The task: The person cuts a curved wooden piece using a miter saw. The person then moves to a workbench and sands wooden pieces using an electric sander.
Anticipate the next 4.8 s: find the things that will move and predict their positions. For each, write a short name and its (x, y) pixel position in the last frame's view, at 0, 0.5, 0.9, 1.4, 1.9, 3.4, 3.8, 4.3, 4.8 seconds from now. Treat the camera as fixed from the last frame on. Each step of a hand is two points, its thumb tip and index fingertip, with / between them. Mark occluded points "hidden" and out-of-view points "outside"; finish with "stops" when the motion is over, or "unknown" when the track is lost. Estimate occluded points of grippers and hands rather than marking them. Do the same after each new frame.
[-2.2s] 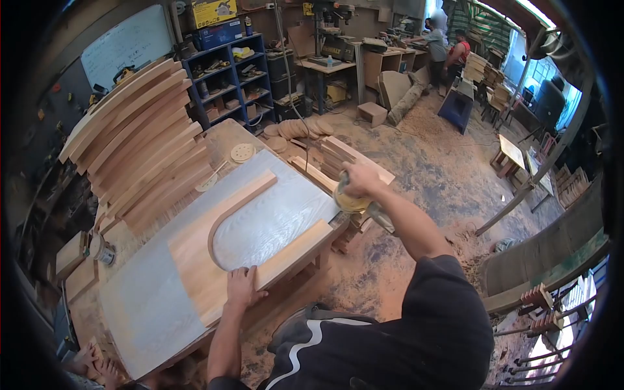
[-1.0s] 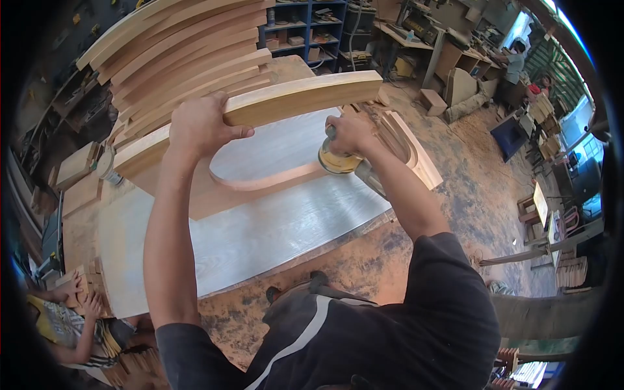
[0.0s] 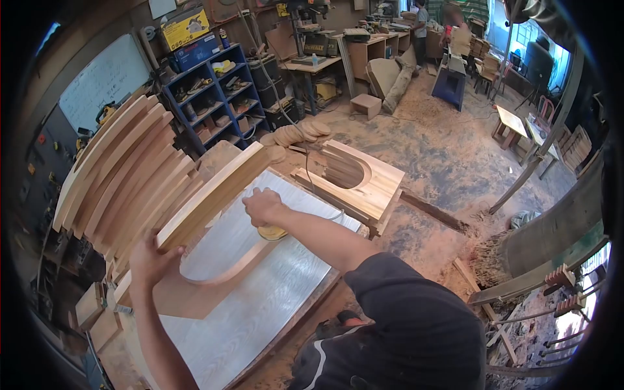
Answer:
wooden panel with U-shaped cutout: (174, 270) (173, 272) (171, 277) (172, 272) (172, 272) (175, 280) (175, 282) (175, 278) (172, 284)
yellow electric orbital sander: (271, 225) (268, 234) (240, 263) (271, 226) (243, 256) (255, 239) (249, 245) (258, 239) (243, 255)
left hand: (183, 251)/(159, 235) (157, 286)/(129, 273) (154, 286)/(127, 282) (157, 285)/(130, 275) (156, 285)/(129, 277) (154, 281)/(131, 273) stops
right hand: (257, 219)/(250, 204) (254, 228)/(246, 212) (225, 258)/(215, 243) (258, 219)/(252, 205) (229, 251)/(221, 236) (241, 233)/(235, 217) (235, 237)/(229, 223) (243, 232)/(238, 217) (228, 247)/(223, 236)

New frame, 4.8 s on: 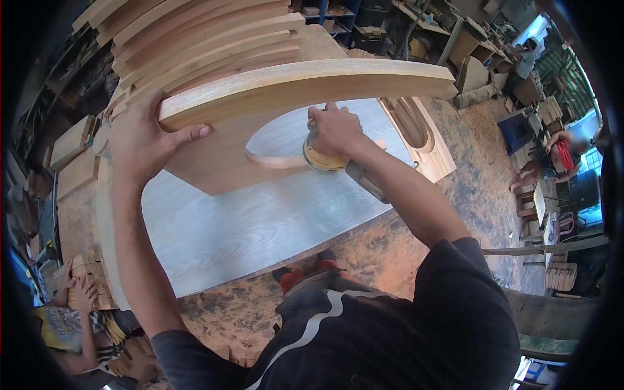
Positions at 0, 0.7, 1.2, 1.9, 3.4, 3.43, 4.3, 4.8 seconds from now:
wooden panel with U-shaped cutout: (234, 148) (233, 155) (239, 153) (246, 143) (244, 144) (244, 144) (225, 163) (229, 161)
yellow electric orbital sander: (328, 152) (334, 158) (319, 166) (388, 138) (390, 143) (389, 143) (306, 166) (316, 163)
left hand: (208, 132)/(167, 103) (206, 137)/(164, 106) (204, 142)/(167, 108) (209, 141)/(165, 114) (203, 143)/(165, 109) (206, 144)/(166, 111) (206, 144)/(161, 117) (205, 145)/(161, 121)
right hand: (316, 134)/(313, 118) (321, 145)/(318, 127) (306, 152)/(300, 137) (384, 124)/(383, 108) (384, 121)/(382, 110) (382, 123)/(380, 112) (298, 154)/(293, 131) (306, 155)/(300, 133)

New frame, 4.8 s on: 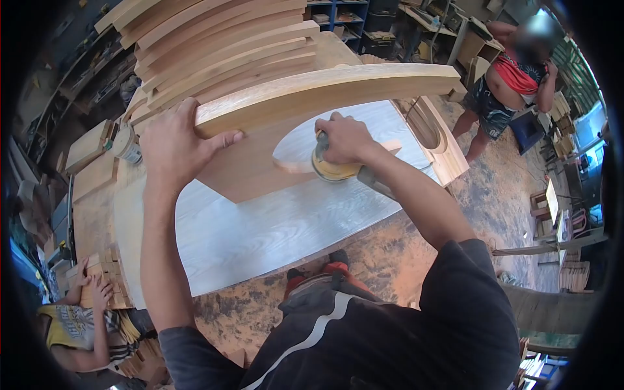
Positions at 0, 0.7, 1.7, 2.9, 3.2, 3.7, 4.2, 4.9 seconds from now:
yellow electric orbital sander: (337, 160) (323, 164) (317, 167) (321, 164) (320, 164) (369, 141) (386, 139) (325, 164)
left hand: (238, 139)/(193, 116) (242, 139)/(194, 122) (241, 137)/(189, 125) stops
right hand: (328, 152)/(321, 132) (318, 156)/(308, 134) (317, 157)/(305, 136) (315, 158)/(308, 135) (313, 153)/(305, 134) (361, 130)/(358, 109) (381, 123)/(381, 104) (314, 156)/(307, 133)

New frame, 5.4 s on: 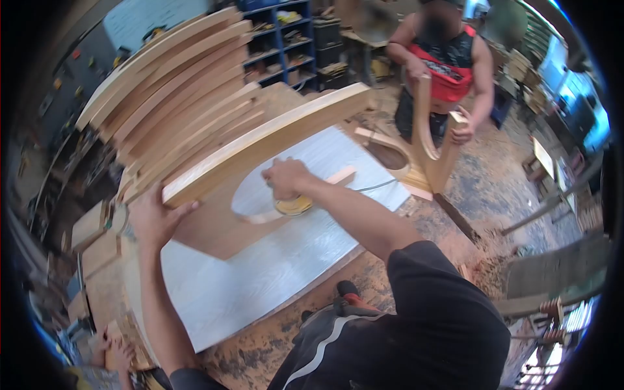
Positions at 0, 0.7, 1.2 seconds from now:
yellow electric orbital sander: (292, 199) (326, 188) (388, 188)
right hand: (278, 192)/(267, 179) (315, 177)/(307, 160) (380, 181)/(375, 163)

